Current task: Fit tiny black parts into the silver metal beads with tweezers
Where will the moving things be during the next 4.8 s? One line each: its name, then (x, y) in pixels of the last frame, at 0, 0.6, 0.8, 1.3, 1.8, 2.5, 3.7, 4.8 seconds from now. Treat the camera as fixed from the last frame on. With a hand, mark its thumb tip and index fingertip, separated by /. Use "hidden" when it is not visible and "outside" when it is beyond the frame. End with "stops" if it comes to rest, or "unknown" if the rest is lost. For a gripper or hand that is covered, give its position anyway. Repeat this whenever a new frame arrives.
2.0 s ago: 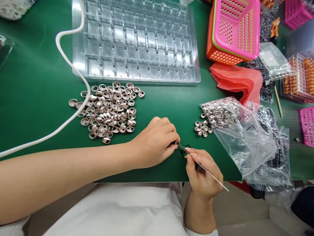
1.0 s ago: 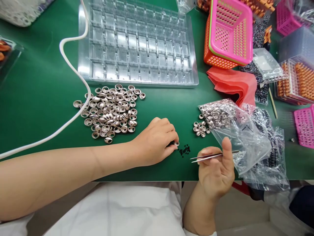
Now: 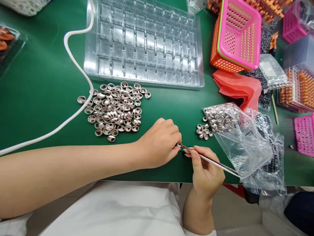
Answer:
metal tweezers: (210, 161) (208, 165) (207, 165) stops
right hand: (192, 153)/(195, 149) (188, 152)/(190, 151) (186, 152)/(189, 150) (187, 152)/(188, 151) (187, 151)/(189, 150) (187, 152)/(189, 150) (188, 154)/(188, 150) (186, 150)/(188, 150)

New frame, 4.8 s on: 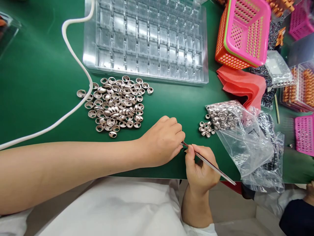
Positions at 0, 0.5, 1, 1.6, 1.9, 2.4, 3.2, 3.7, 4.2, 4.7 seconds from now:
metal tweezers: (209, 163) (209, 163) (211, 163) (209, 159) (208, 158) (210, 157) (210, 161) (208, 163) (207, 162) (214, 161)
right hand: (189, 147)/(190, 148) (189, 148)/(191, 147) (190, 149)/(194, 148) (190, 147)/(189, 146) (190, 146)/(188, 145) (192, 148)/(193, 146) (189, 148)/(191, 146) (188, 148)/(188, 147) (187, 147)/(185, 146) (197, 151)/(197, 148)

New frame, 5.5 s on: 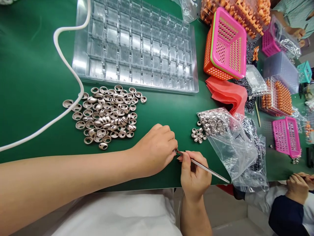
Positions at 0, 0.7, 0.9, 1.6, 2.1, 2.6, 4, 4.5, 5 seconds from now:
metal tweezers: (202, 167) (200, 172) (200, 173) (202, 171) (201, 171) (204, 171) (202, 172) stops

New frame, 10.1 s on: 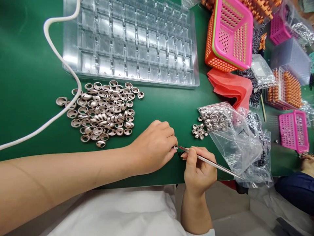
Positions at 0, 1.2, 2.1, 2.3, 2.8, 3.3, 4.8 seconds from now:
metal tweezers: (210, 162) (202, 163) (203, 162) (204, 163) (203, 165) (201, 165) (209, 165)
right hand: (190, 151)/(192, 150) (182, 149)/(182, 148) (183, 151)/(186, 150) (183, 151)/(186, 150) (182, 152)/(183, 151) (181, 151)/(181, 150) (189, 154)/(191, 150)

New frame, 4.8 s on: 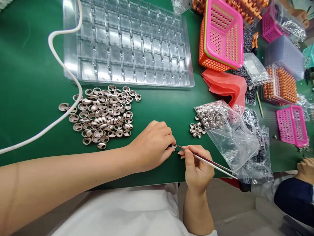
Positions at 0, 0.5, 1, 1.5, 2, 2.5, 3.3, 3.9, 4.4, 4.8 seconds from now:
metal tweezers: (207, 161) (197, 172) (192, 174) (210, 167) (202, 162) stops
right hand: (187, 152)/(189, 148) (178, 158)/(178, 155) (177, 157)/(175, 155) (189, 154)/(190, 151) (183, 153)/(183, 151) (182, 152)/(181, 150) (184, 152)/(184, 150) (180, 152)/(181, 150) (180, 151)/(181, 149) (182, 152)/(183, 150)

